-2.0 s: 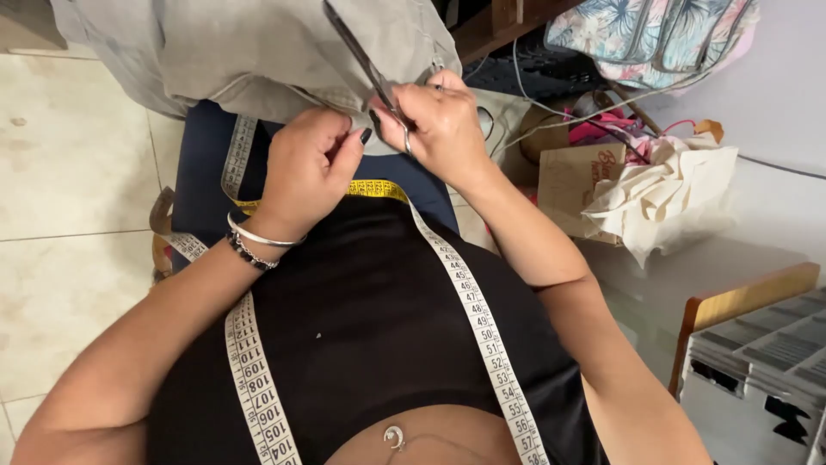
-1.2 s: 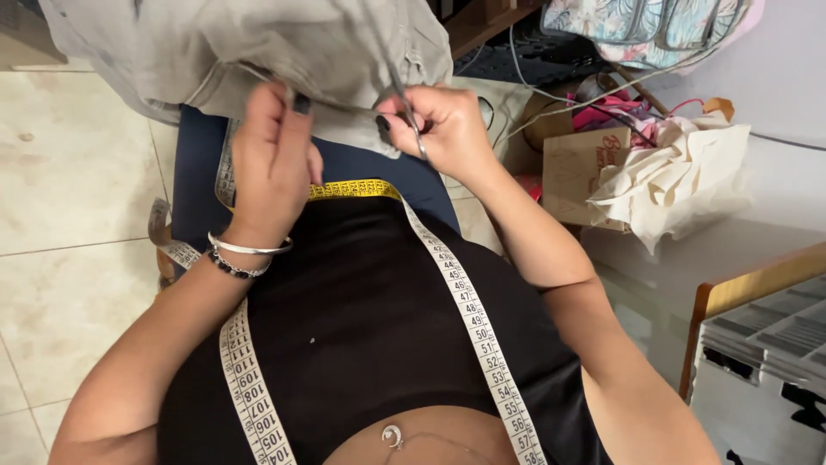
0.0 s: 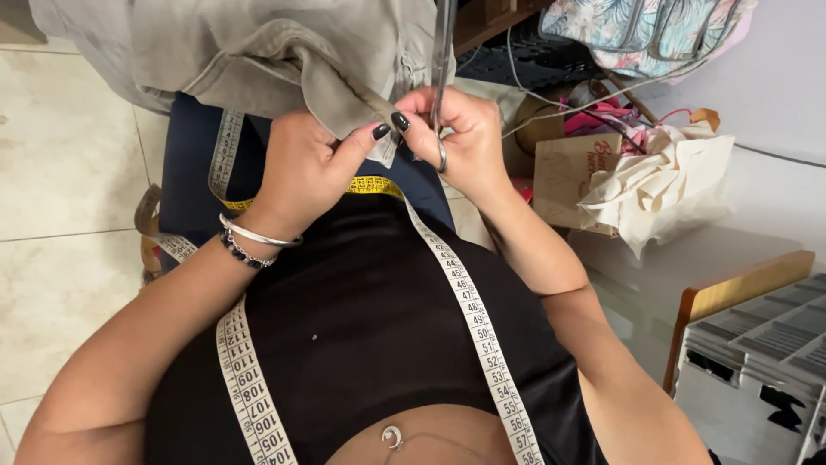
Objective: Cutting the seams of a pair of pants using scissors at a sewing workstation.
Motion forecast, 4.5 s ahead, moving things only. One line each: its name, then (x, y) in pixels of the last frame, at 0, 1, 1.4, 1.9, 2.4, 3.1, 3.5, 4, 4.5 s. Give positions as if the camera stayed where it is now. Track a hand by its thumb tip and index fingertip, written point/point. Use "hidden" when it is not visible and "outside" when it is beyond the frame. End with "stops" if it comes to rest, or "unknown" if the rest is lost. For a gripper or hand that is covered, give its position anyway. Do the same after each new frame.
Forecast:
metal scissors: (440, 75) (493, 64) (446, 149) (450, 158) (454, 152) (459, 155) (467, 163) (434, 75) (425, 95)
light khaki pants: (258, 52) (285, 40) (292, 44) (290, 47) (285, 53) (282, 59) (282, 58) (285, 56) (290, 71)
left hand: (377, 126)/(332, 162) (400, 85)/(357, 122) (407, 88)/(362, 129) (404, 92)/(363, 129) (398, 100)/(384, 126) (393, 111)/(388, 120) (397, 115)/(391, 115) (394, 121)/(346, 154) (372, 173)/(363, 167)
right hand: (399, 116)/(399, 114) (451, 127)/(471, 107) (456, 211)/(486, 190) (457, 223)/(480, 207) (463, 222)/(486, 197) (470, 221)/(519, 196) (478, 224)/(502, 211) (416, 112)/(418, 110) (397, 146)/(401, 149)

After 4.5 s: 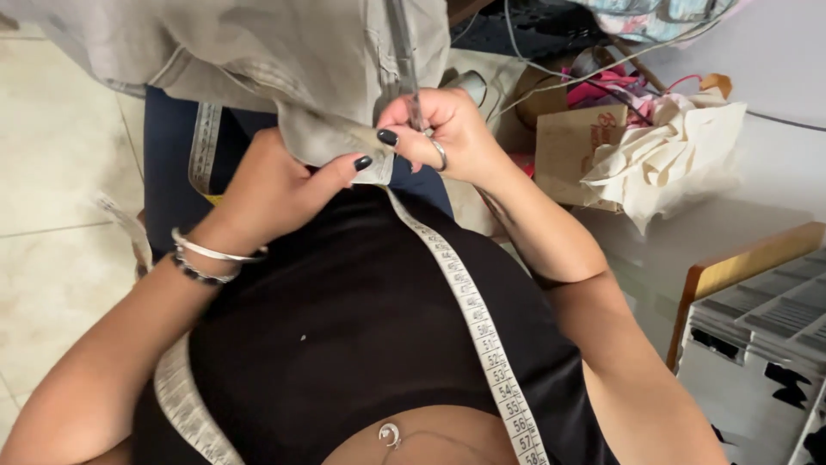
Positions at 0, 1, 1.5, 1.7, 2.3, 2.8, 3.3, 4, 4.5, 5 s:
metal scissors: (408, 75) (466, 146) (439, 170) (441, 165) (445, 162) (456, 158) (457, 155) (368, 74) (433, 112) (380, 71)
light khaki pants: (258, 54) (262, 54) (271, 51) (265, 51) (259, 51) (257, 55) (262, 52) (247, 39) (266, 71) (254, 55)
left hand: (355, 163)/(347, 156) (367, 114)/(343, 146) (374, 135)/(366, 152) (375, 135)/(368, 159) (365, 101)/(333, 144) (356, 117)/(351, 135) (360, 114)/(346, 148) (351, 129)/(330, 150) (375, 235)/(372, 227) (351, 173)/(341, 157)
right hand: (381, 132)/(385, 135) (448, 199)/(467, 160) (459, 210)/(482, 201) (464, 209)/(484, 204) (467, 206)/(494, 206) (476, 204)/(497, 205) (479, 210)/(502, 207) (372, 124)/(396, 128) (397, 204)/(399, 193) (361, 140)/(365, 129)

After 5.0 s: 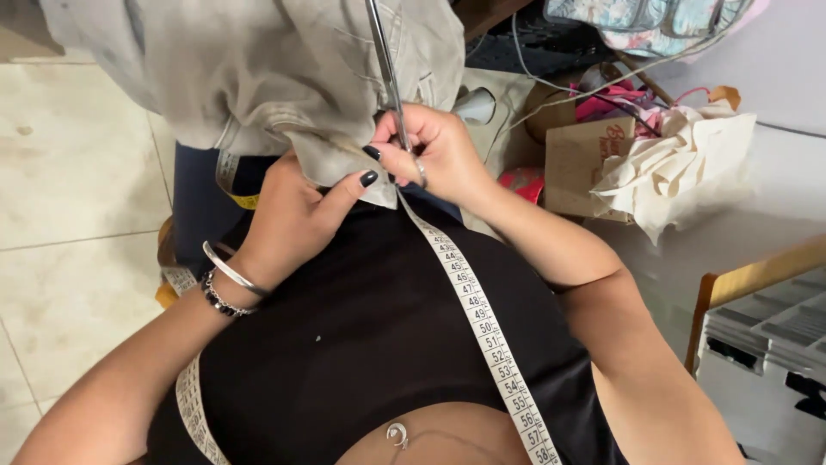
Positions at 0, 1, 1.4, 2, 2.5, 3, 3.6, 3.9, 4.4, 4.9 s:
metal scissors: (391, 84) (470, 206) (470, 200) (470, 208) (468, 200) (465, 201) (446, 199) (440, 196) (449, 206) (405, 109)
light khaki pants: (277, 71) (293, 79) (293, 79) (293, 80) (290, 82) (290, 87) (290, 89) (290, 92) (292, 89) (281, 85)
left hand: (364, 177)/(355, 163) (379, 166)/(365, 159) (378, 166)/(367, 160) (380, 167)/(369, 164) (366, 168)/(353, 167) (371, 168)/(365, 162) (370, 167)/(359, 161) (368, 168)/(356, 162) (388, 180)/(379, 165) (373, 170)/(360, 179)
right hand: (373, 147)/(377, 137) (508, 274)/(524, 247) (509, 271)/(524, 246) (498, 281)/(521, 256) (488, 267)/(520, 248) (495, 273)/(507, 226) (468, 234)/(493, 226) (462, 230)/(489, 223) (465, 223)/(489, 228) (383, 165)/(390, 152)

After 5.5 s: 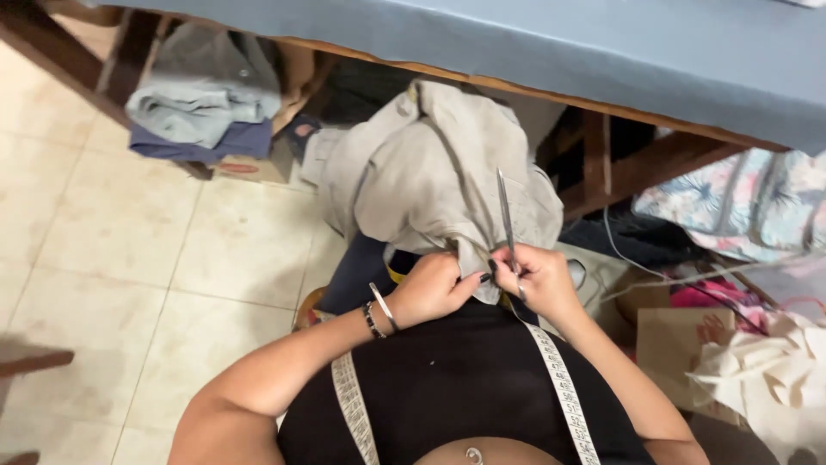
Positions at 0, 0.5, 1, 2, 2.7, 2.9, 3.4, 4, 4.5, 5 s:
metal scissors: (508, 232) (495, 224) (490, 197) (519, 225) (522, 214) (534, 203) (540, 216) (534, 277) stops
light khaki pants: (439, 174) (430, 181) (425, 167) (460, 202) (447, 195) stops
left hand: (487, 274)/(461, 284) (469, 259)/(437, 267) (468, 222)/(439, 232) (481, 249)/(464, 260) (483, 249)/(459, 264) (492, 239)/(464, 252) (501, 216)/(479, 254) (504, 213)/(482, 251) (504, 215)/(479, 255) (506, 214)/(490, 231)
right hand: (493, 266)/(495, 262) (484, 253)/(482, 249) (483, 233)/(483, 235) (499, 240)/(498, 241) (497, 237)/(497, 236) (507, 224)/(506, 224) (517, 226)/(526, 238) (547, 338)/(578, 318) (543, 334)/(566, 321) (544, 334)/(566, 318)

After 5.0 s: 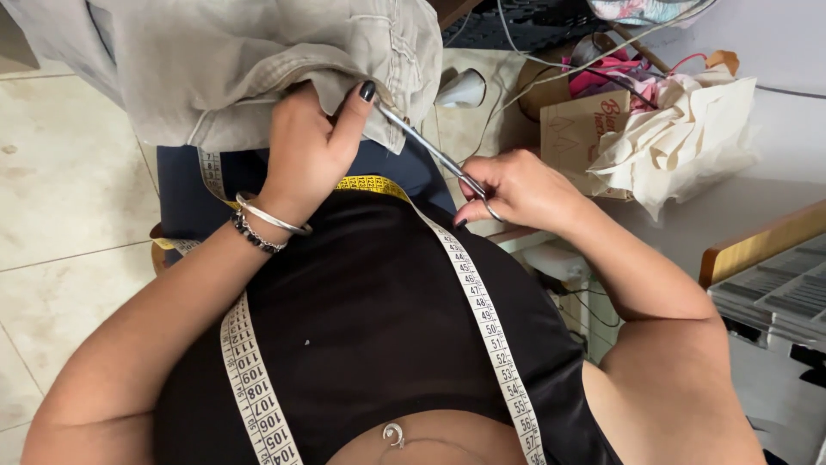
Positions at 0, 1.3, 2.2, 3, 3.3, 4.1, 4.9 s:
metal scissors: (434, 152) (441, 164) (437, 75) (403, 71) (387, 77) (441, 176) (436, 179)
light khaki pants: (258, 67) (243, 67) (244, 59) (237, 79) (246, 82) (260, 84) (262, 84)
left hand: (366, 90)/(353, 116) (358, 104)/(351, 129) (359, 122)/(343, 134) (358, 163)/(353, 172) (361, 164)/(368, 155) (358, 151)/(346, 148) (354, 151)/(333, 166)
right hand: (456, 225)/(478, 196) (459, 230)/(481, 207) (406, 151)/(412, 139) (380, 135)/(379, 138) (370, 139)/(371, 131) (464, 218)/(488, 198) (465, 227)/(490, 210)

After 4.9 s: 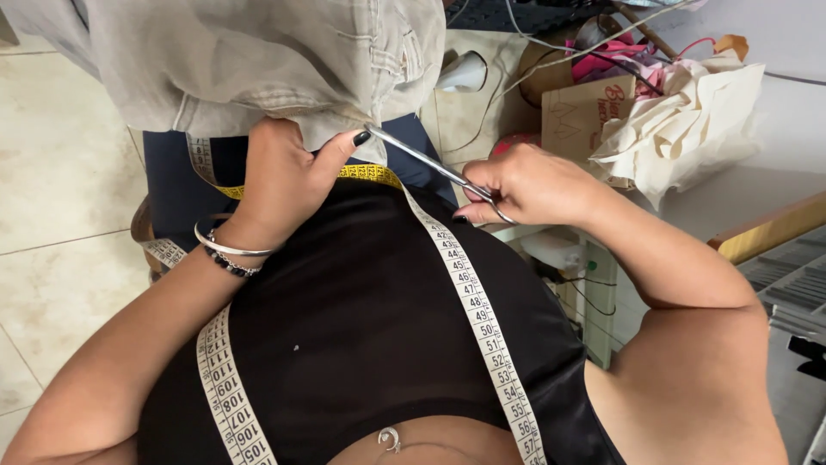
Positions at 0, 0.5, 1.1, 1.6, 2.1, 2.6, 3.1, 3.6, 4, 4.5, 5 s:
metal scissors: (436, 167) (439, 160) (430, 155) (442, 162) (445, 166) (436, 167) (439, 125) (393, 94) (399, 80) (411, 79) (414, 82)
left hand: (350, 137)/(328, 153) (345, 139)/(330, 145) (341, 133)/(318, 158) (364, 141)/(349, 148) (354, 152)/(337, 155) (371, 137)/(356, 135) (368, 148)/(356, 151) (356, 144)/(357, 141) (360, 150)/(356, 142) (361, 143)/(310, 178) (368, 145)/(376, 130)
right hand: (465, 217)/(491, 199) (462, 212)/(489, 196) (461, 212)/(484, 177) (478, 221)/(503, 182) (480, 227)/(498, 193) (465, 223)/(485, 193) (411, 165)/(407, 126) (378, 128)/(382, 122) (383, 122)/(404, 131) (385, 122)/(380, 121) (389, 120)/(384, 121)

